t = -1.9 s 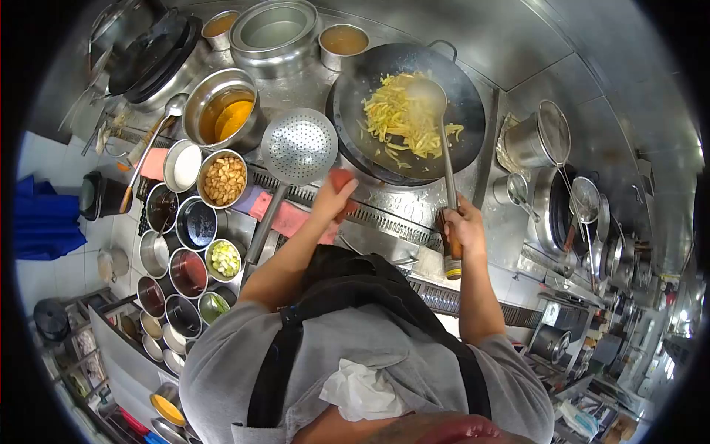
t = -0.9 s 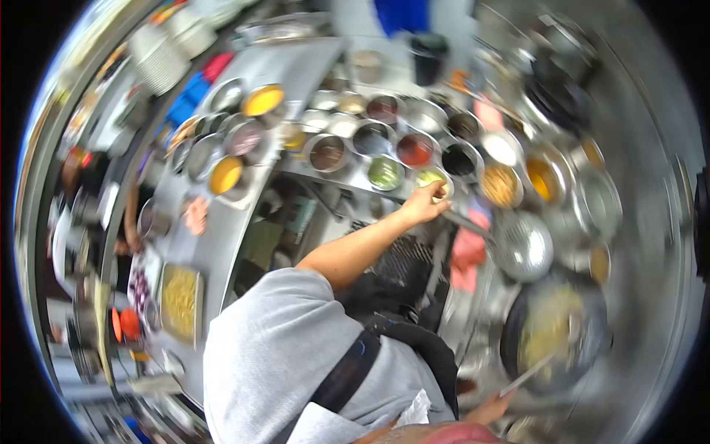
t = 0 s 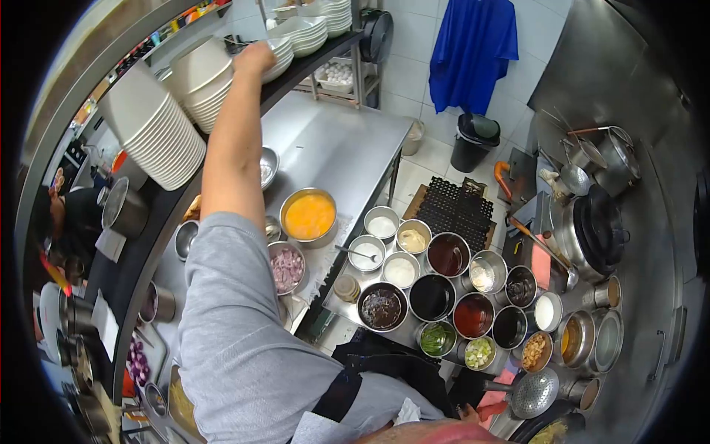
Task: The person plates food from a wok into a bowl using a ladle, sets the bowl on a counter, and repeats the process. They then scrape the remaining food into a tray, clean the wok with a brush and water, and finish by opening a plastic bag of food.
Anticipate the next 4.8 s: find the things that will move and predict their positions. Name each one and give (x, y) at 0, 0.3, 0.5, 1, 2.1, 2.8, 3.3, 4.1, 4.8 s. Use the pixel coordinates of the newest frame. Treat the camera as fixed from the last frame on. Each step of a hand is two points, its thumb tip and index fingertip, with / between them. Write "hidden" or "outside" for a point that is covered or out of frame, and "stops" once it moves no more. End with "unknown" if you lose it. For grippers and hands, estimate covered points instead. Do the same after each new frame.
white square bowl: (270, 49) (272, 37) (277, 30) (455, 301) (527, 423) (536, 430) (535, 426) (546, 427) outside
left hand: (268, 50)/(262, 45) (271, 31)/(264, 30) (281, 17)/(269, 13) (419, 335)/(426, 330) (525, 421)/(532, 412) (538, 423)/(542, 417) (537, 420)/(540, 413) (554, 418)/(550, 415) (557, 443)/(560, 439)
right hand: (460, 408)/(466, 398) (470, 395)/(478, 388) (477, 368)/(483, 359) (485, 305)/(468, 289) outside outside outside outside outside

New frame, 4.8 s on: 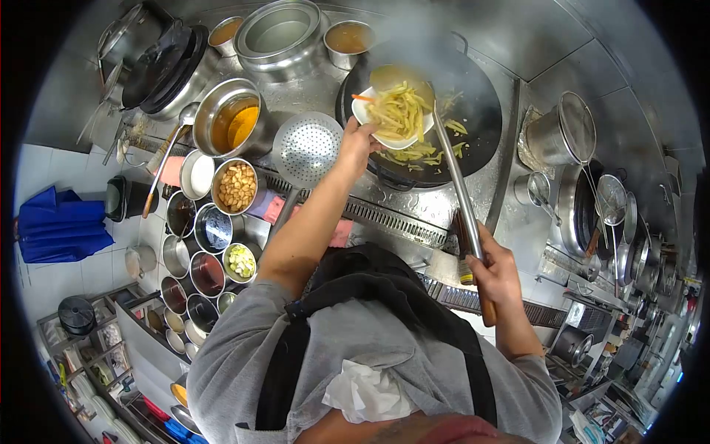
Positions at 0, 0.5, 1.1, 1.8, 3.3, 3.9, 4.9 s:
long steel ladle with wooden handle: (457, 178) (479, 160) (458, 183) (443, 196) (461, 182) (482, 154) hidden
white square bowl: (393, 115) (378, 116) (315, 137) (331, 142) (385, 127) (359, 136) (148, 356)
left hand: (374, 123)/(374, 111) (358, 133)/(354, 111) (298, 158)/(293, 135) (313, 158)/(310, 139) (362, 140)/(361, 122) (335, 157)/(333, 140) (155, 362)/(151, 360)
right hand: (472, 257)/(477, 221) (486, 243)/(489, 211) (464, 237)/(469, 212) (457, 246)/(453, 222) (478, 270)/(481, 234) (487, 233)/(494, 205) (319, 258)/(313, 243)

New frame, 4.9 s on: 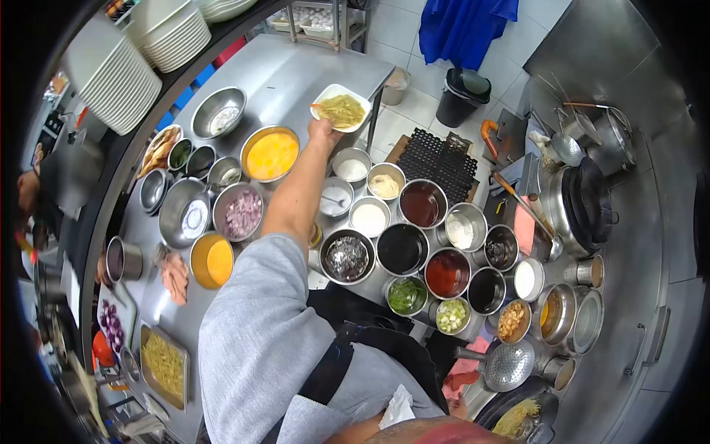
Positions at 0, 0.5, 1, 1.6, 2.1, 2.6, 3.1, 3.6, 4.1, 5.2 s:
white square bowl: (341, 109) (327, 93) stops
white square bowl: hidden hidden outside outside (479, 377) (491, 410) (500, 405) (498, 396) (522, 403) (527, 428)
left hand: (331, 117)/(331, 108) (319, 100)/(318, 101) outside outside (456, 386)/(472, 386) (490, 406)/(499, 397) (501, 399)/(507, 391) (504, 388)/(503, 382) (524, 394)/(527, 389) (526, 421)/(532, 415)
right hand: (454, 397)/(462, 390) (454, 371)/(456, 366) (447, 361)/(446, 359) (451, 323)/(454, 315) (466, 395)/(479, 378) outside outside outside outside outside

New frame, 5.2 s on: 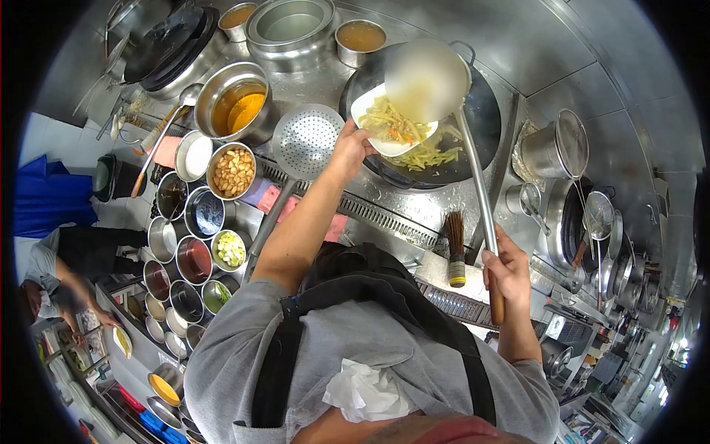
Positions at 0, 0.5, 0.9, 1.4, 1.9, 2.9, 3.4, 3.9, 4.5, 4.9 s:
long steel ladle with wooden handle: (477, 172) (494, 174) (480, 190) (482, 185) (463, 171) (463, 201) (458, 191) stops
white square bowl: (393, 120) (381, 119) (353, 119) (361, 122) (397, 128) (342, 242) (333, 362) (319, 386) (301, 378) (307, 367)
left hand: (372, 129)/(371, 113) (366, 132)/(365, 114) (330, 135)/(327, 116) (337, 136)/(333, 119) (372, 137)/(369, 119) (329, 241)/(316, 216) (342, 361)/(325, 355) (332, 383)/(323, 387) (313, 382)/(303, 382) (319, 368)/(308, 365)
right hand: (485, 253)/(488, 223) (506, 248)/(502, 225) (486, 241)/(495, 219) (494, 244)/(490, 224) (483, 250)/(488, 220) (481, 275)/(481, 241) (460, 202)/(459, 188) (382, 334)/(370, 331) (311, 398)/(304, 397) (305, 363)/(294, 360)

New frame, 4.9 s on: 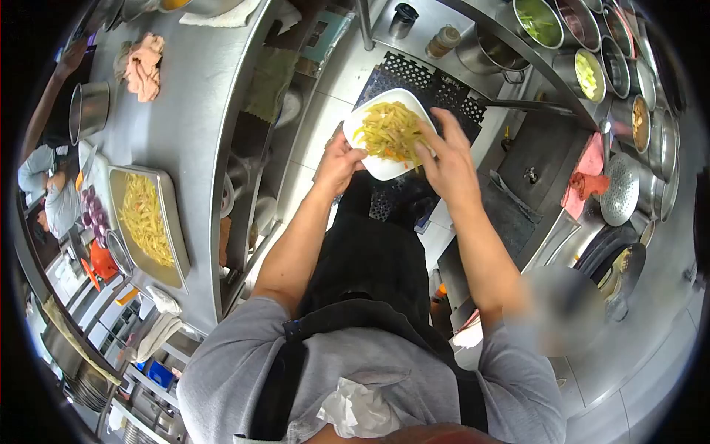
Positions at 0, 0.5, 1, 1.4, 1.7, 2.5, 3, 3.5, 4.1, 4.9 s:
black wok: (610, 272) (610, 272) (610, 272) (610, 272) (610, 272) (610, 272) (601, 280) (600, 276) (605, 284) (335, 361)
long steel ladle with wooden handle: (621, 291) (621, 291) (621, 291) (601, 360) (590, 395) (629, 342) (587, 393) (597, 375) (606, 388) outside
red cloth: (589, 184) (589, 184) (589, 184) (589, 184) (594, 186) (612, 214) (612, 263) (603, 267) (644, 276) (439, 418)
white square bowl: (389, 133) (272, 97) (250, 100) (250, 100) hidden hidden hidden hidden hidden hidden
left hand: (366, 149)/(364, 126) (277, 115)/(273, 108) (277, 120)/(281, 118) (564, 176)/(563, 156) (596, 189)/(595, 160) (620, 218)/(613, 212) (624, 265)/(614, 259) (606, 274)/(604, 270) (638, 280)/(639, 279) (430, 421)/(416, 420)
right hand: (425, 141)/(428, 117) (438, 233)/(438, 217) (539, 292)/(550, 281) (549, 339)/(561, 339) (516, 384)/(529, 376) (572, 332)/(580, 327) (513, 391)/(529, 388) (529, 369)/(543, 366) (532, 362)/(538, 366) (216, 320)/(216, 349)

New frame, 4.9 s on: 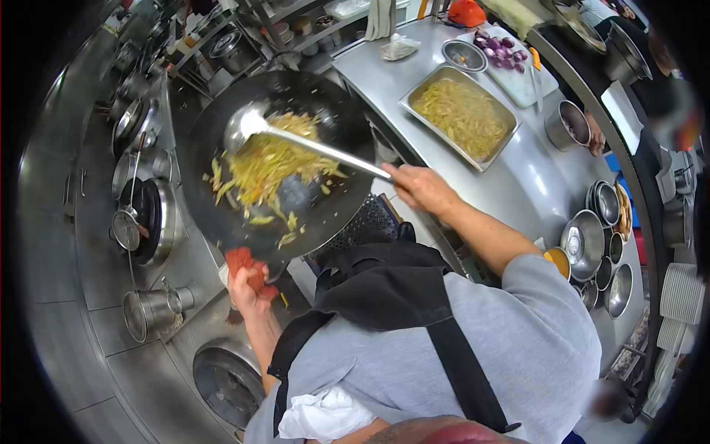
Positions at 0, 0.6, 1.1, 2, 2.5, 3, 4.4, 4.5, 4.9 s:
black wok: (275, 166) (374, 60) (379, 52) (374, 49) (384, 46) (388, 55) (383, 55) stops
long steel ladle with wooden handle: (316, 149) (498, 121) (500, 103) (481, 83) (451, 116) (425, 106) (481, 131) (506, 135) (456, 124)
red cloth: (246, 270) (328, 116) (339, 107) (332, 100) (333, 99) (335, 107) (329, 104) stops
left hand: (252, 265)/(247, 250) (335, 109)/(328, 101) (347, 100)/(336, 95) (339, 93)/(330, 89) (339, 95)/(332, 87) (340, 100)/(334, 93) (335, 97)/(330, 90) (336, 95)/(329, 88) (337, 92)/(328, 87)
right hand: (402, 185)/(386, 164) (546, 190)/(543, 166) (537, 189)/(538, 166) (520, 174)/(522, 148) (509, 196)/(504, 169) (486, 185)/(481, 157) (542, 203)/(534, 175) (564, 208)/(557, 180) (523, 201)/(517, 174)

